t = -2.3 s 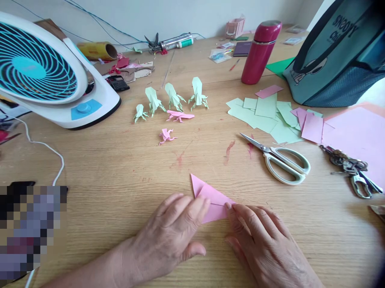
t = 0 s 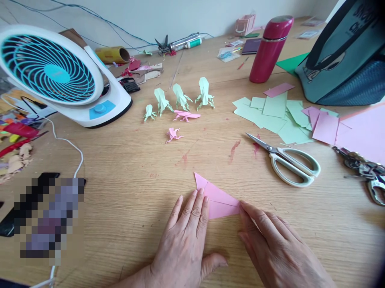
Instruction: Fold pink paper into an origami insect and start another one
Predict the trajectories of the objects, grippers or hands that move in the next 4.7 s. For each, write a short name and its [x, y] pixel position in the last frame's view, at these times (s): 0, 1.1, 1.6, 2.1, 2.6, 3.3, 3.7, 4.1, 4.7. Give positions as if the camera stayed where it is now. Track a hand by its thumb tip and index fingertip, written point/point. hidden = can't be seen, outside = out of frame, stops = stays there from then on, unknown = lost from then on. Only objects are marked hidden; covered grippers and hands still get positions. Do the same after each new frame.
folded pink paper triangle: [215, 199] [213, 201] [213, 210] [211, 213] [214, 223] [232, 216] [224, 217] [219, 215] [221, 190]
left hand: [226, 256]/[208, 201] [213, 240]/[204, 201] [207, 229]/[206, 200] [194, 213]/[189, 184] [225, 234]/[210, 200] [249, 222]/[236, 204] [243, 210]/[230, 204] [203, 172]/[208, 175] [218, 186]/[208, 191]
right hand: [251, 234]/[236, 218] [249, 227]/[237, 210] [239, 225]/[226, 220] [239, 226]/[231, 206] [230, 239]/[231, 229] [232, 221]/[247, 230] [231, 223]/[254, 238] [227, 224]/[261, 235] [233, 217]/[243, 230]

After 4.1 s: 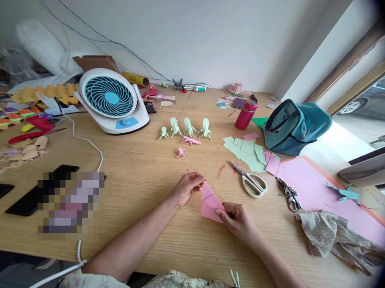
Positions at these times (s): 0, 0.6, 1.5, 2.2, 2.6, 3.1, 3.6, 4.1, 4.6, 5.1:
folded pink paper triangle: [211, 205] [213, 190] [213, 191] [210, 186] [209, 187] [211, 189] [215, 195] [216, 194] [213, 193] [213, 202]
left hand: [206, 177]/[206, 181] [212, 187]/[205, 192] [207, 184]/[207, 185] [205, 180]/[205, 178] [204, 181]/[204, 180] [206, 185]/[207, 182] [210, 187]/[209, 187] [209, 187]/[209, 187] [209, 188]/[208, 187] [210, 191]/[209, 194]
right hand: [215, 211]/[232, 219] [219, 204]/[223, 217] [232, 194]/[227, 210] [226, 194]/[226, 210] [225, 191]/[222, 203] [227, 191]/[223, 203] [227, 193]/[221, 201] [225, 196]/[224, 206] [223, 195]/[223, 205] [212, 196]/[207, 186]

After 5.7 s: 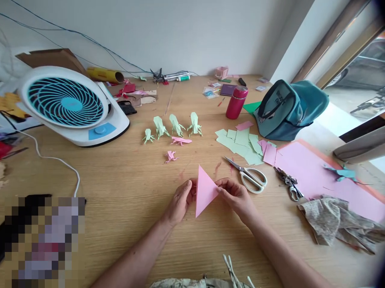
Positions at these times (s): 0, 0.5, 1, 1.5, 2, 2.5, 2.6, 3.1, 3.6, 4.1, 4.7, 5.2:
folded pink paper triangle: [205, 191] [208, 195] [212, 197] [212, 195] [212, 197] [209, 203] [208, 204] [214, 195] [213, 193] [211, 187] [210, 191] [207, 195]
left hand: [193, 181]/[205, 184] [209, 195]/[206, 194] [207, 195]/[204, 201] [205, 197]/[204, 202] [206, 197]/[204, 202] [204, 197]/[202, 202] [204, 196]/[203, 201] [205, 197]/[206, 188] [206, 197]/[209, 196] [207, 195]/[206, 197] [208, 196]/[206, 196] [204, 191]/[197, 186]
right hand: [217, 187]/[215, 187] [208, 199]/[213, 199] [213, 193]/[218, 199] [212, 194]/[216, 198] [211, 196]/[215, 199] [212, 198]/[215, 202] [212, 200]/[214, 204] [215, 192]/[216, 192] [216, 192]/[216, 195] [219, 191]/[214, 189] [210, 200]/[214, 205] [208, 204]/[213, 207]

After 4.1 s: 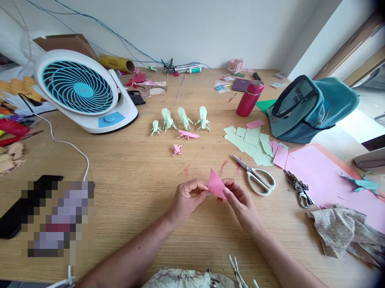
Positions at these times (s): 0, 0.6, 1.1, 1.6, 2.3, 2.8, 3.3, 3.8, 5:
folded pink paper triangle: [216, 185] [215, 188] [211, 192] [210, 193] [211, 194] [211, 199] [212, 202] [214, 202] [211, 198]
left hand: [211, 192]/[210, 194] [212, 194]/[211, 193] [208, 188]/[202, 182] [209, 188]/[204, 187] [208, 185]/[202, 188] [214, 193]/[207, 194] [216, 194]/[210, 198] [214, 192]/[211, 197] [211, 196]/[206, 200]
right hand: [224, 189]/[219, 187] [214, 197]/[218, 202] [211, 201]/[216, 205] [212, 202]/[217, 207] [212, 201]/[216, 196] [211, 200]/[214, 201] [210, 199]/[214, 205] [213, 197]/[218, 204] [213, 201]/[219, 204]

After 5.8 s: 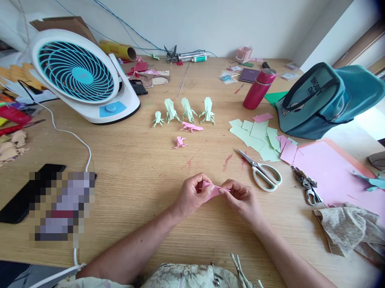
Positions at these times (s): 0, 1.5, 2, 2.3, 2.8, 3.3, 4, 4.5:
folded pink paper triangle: [213, 190] [212, 188] [213, 188] [212, 187] [212, 188] [214, 191] [215, 194] [218, 197]
right hand: [219, 190]/[222, 196] [222, 189]/[224, 195] [223, 188]/[224, 194] [222, 188]/[224, 193] [221, 187]/[221, 191] [221, 188]/[222, 194] [219, 188]/[224, 192] [228, 187]/[221, 185]

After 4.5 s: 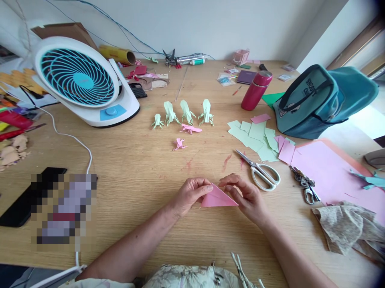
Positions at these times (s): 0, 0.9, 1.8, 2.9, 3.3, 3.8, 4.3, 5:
folded pink paper triangle: [217, 198] [216, 181] [213, 179] [218, 185] [217, 186] [217, 186] [214, 188] [213, 190]
left hand: [216, 187]/[214, 196] [218, 189]/[214, 186] [211, 183]/[206, 185] [217, 187]/[213, 190] stops
right hand: [227, 187]/[221, 185] [217, 190]/[216, 188] [216, 189]/[223, 194] [212, 195]/[220, 200] [211, 196]/[218, 201] [213, 193]/[217, 200] [212, 194]/[220, 203] [213, 193]/[222, 204]

